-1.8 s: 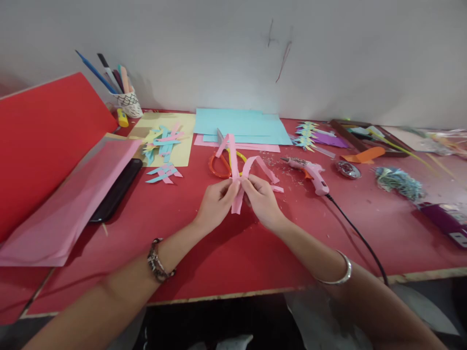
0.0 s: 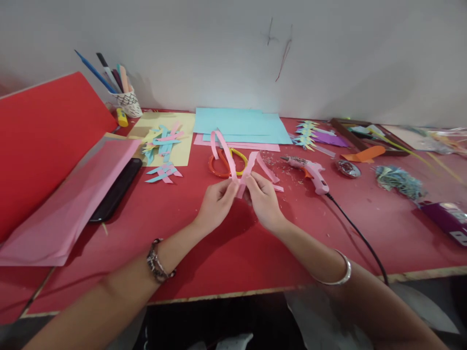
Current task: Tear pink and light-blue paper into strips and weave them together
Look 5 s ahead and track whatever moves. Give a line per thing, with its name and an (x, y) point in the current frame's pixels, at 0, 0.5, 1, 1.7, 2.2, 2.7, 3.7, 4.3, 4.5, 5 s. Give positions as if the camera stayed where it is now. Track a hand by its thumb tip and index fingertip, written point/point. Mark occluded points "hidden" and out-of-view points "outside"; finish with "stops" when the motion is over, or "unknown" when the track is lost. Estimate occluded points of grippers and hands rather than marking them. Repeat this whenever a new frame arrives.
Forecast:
pink paper strip: (227, 152) (208, 150) (239, 162) (256, 177) (258, 178) (251, 175) (250, 170) (248, 169) stops
pink paper strip: (254, 157) (252, 156) (230, 203) stops
left hand: (236, 179)/(232, 199) (224, 168)/(222, 190) (242, 191)/(240, 203) (234, 186)/(231, 198) (241, 194)/(236, 211) (231, 186)/(227, 195) (235, 191)/(236, 183) (237, 188)/(243, 185) (238, 190)/(243, 181) (236, 186)/(244, 184)
right hand: (243, 174)/(249, 191) (242, 178)/(248, 194) (254, 174)/(257, 163) (273, 156)/(266, 165) (271, 161)/(262, 168) (271, 176)/(264, 156) (241, 185)/(248, 196) stops

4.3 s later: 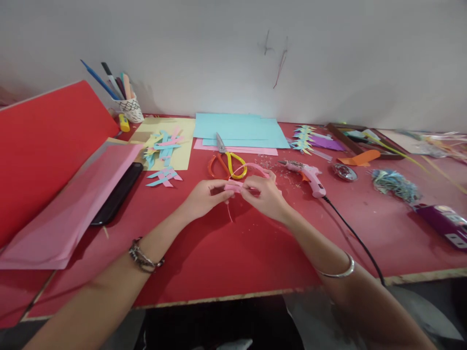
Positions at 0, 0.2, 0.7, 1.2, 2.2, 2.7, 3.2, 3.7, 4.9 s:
pink paper strip: (247, 173) (246, 172) (246, 171) (247, 171) (238, 183) (231, 180) (229, 171) (229, 170) (238, 205)
pink paper strip: (228, 207) (228, 207) (228, 207) (228, 207) (228, 207) (228, 207) (228, 207) (228, 207) (266, 172)
left hand: (236, 192)/(242, 189) (237, 193)/(241, 184) (235, 189)/(243, 187) (233, 188)/(233, 194) (223, 180)/(226, 187) (212, 175)/(214, 182) (202, 169)/(207, 176) (200, 166)/(203, 173) (205, 169)/(205, 162)
right hand: (241, 188)/(248, 199) (240, 187)/(249, 199) (239, 189)/(248, 200) (241, 187)/(252, 198) (240, 186)/(240, 186) (244, 182)/(244, 188) (254, 169)/(255, 179) (259, 170)/(266, 185) (268, 160)/(262, 158)

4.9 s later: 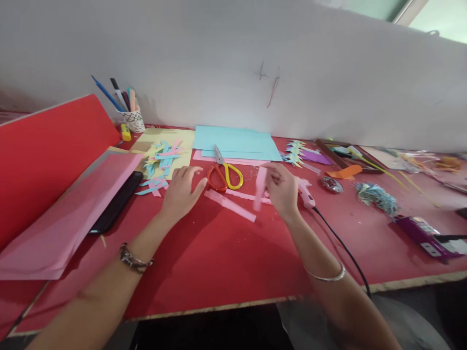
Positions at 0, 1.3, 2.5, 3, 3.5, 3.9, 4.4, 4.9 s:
pink paper strip: (260, 185) (240, 201) (240, 197) (231, 202) (228, 211) (222, 219) (232, 200) (232, 201)
left hand: (205, 180)/(204, 173) (237, 202)/(237, 225) (236, 199)/(226, 217) (229, 203)/(218, 219) (230, 201)/(227, 221) (228, 212)/(229, 232) (227, 202)/(222, 209) (230, 204)/(229, 207)
right hand: (262, 172)/(257, 171) (258, 189)/(241, 182) (245, 202)/(238, 199) (235, 205)/(231, 200) (232, 211)/(234, 217) (228, 217)/(231, 225) (236, 198)/(245, 207) (233, 202)/(243, 211)

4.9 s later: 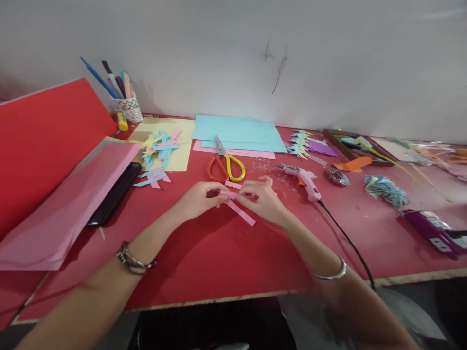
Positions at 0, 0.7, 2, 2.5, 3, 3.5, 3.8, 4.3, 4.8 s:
pink paper strip: (233, 194) (235, 195) (231, 182) (231, 171) (231, 171) (229, 178) (227, 189) (219, 189) hidden
left hand: (231, 198)/(231, 200) (229, 194)/(229, 205) (211, 179)/(212, 189) (203, 171)/(204, 180) (200, 169)/(202, 178) (201, 177)/(199, 186) (199, 186)/(192, 194) (203, 187)/(206, 179) (213, 190)/(219, 186)
right hand: (234, 195)/(245, 205) (234, 196)/(236, 193) (247, 184)/(249, 190) (262, 169)/(258, 174) (263, 173)/(266, 184) (261, 179)/(267, 188) (251, 171)/(251, 181) (202, 144)/(201, 145) (192, 137)/(192, 129)

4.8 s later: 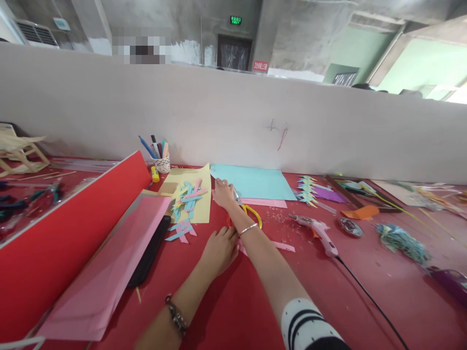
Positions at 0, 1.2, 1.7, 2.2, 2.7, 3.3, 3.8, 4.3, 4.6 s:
light-blue paper sheet: (247, 181) (300, 195) (303, 195) (246, 262) (219, 281) (224, 278) (225, 284) (225, 285) (223, 291)
left hand: (234, 244)/(238, 239) (257, 244)/(256, 239) (223, 225)/(227, 216) (183, 340)/(192, 290) (212, 317)/(226, 315) (220, 325)/(214, 333) (180, 348)/(174, 348) outside/(172, 346) outside
right hand: (213, 190)/(212, 182) (388, 245)/(365, 202) (420, 280)/(396, 260) (327, 270)/(319, 268) (306, 310)/(303, 288) (232, 323)/(240, 321) (286, 288)/(288, 293) (293, 299)/(285, 287) (298, 285)/(290, 290)

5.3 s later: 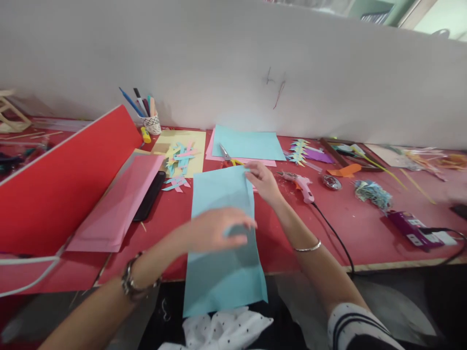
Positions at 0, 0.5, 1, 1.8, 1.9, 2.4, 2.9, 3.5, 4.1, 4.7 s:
left hand: (242, 234)/(255, 222) (229, 171)/(227, 181) (228, 172)/(226, 181) (231, 173)/(226, 183) (230, 173)/(225, 182) (228, 172)/(223, 182) stops
right hand: (246, 173)/(245, 169) (229, 172)/(232, 177) (230, 172)/(233, 179) (231, 176)/(236, 183) (232, 176)/(236, 183) (235, 176)/(237, 184) (231, 177)/(237, 186) (233, 182)/(237, 188) stops

